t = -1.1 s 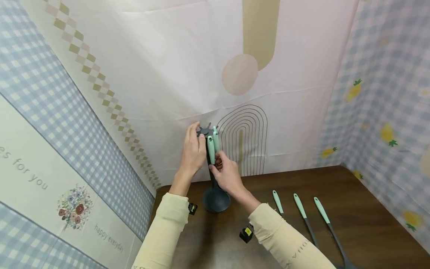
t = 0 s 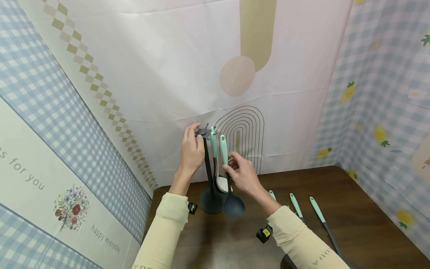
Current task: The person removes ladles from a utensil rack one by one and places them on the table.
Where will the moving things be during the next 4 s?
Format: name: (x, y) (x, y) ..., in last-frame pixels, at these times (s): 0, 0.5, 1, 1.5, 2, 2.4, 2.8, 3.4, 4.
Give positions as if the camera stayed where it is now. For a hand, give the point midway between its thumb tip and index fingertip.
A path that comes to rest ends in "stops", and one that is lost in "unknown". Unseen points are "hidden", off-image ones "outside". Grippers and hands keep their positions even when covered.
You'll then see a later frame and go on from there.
dark gray ladle with mint handle: (228, 176) (247, 192) (256, 205) (259, 216) (260, 221) (261, 225) (263, 227) (266, 237) (266, 237)
right hand: (225, 163) (245, 174) (253, 186) (255, 196) (255, 201) (258, 205) (258, 209) (248, 168) (211, 148)

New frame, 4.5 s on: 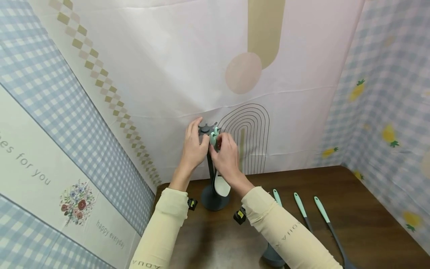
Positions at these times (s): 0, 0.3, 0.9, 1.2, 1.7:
dark gray ladle with mint handle: (214, 173) (217, 174) (221, 175) (225, 177) (226, 178)
white ladle with mint handle: (218, 172) (218, 172) (223, 173) (227, 174) (228, 175)

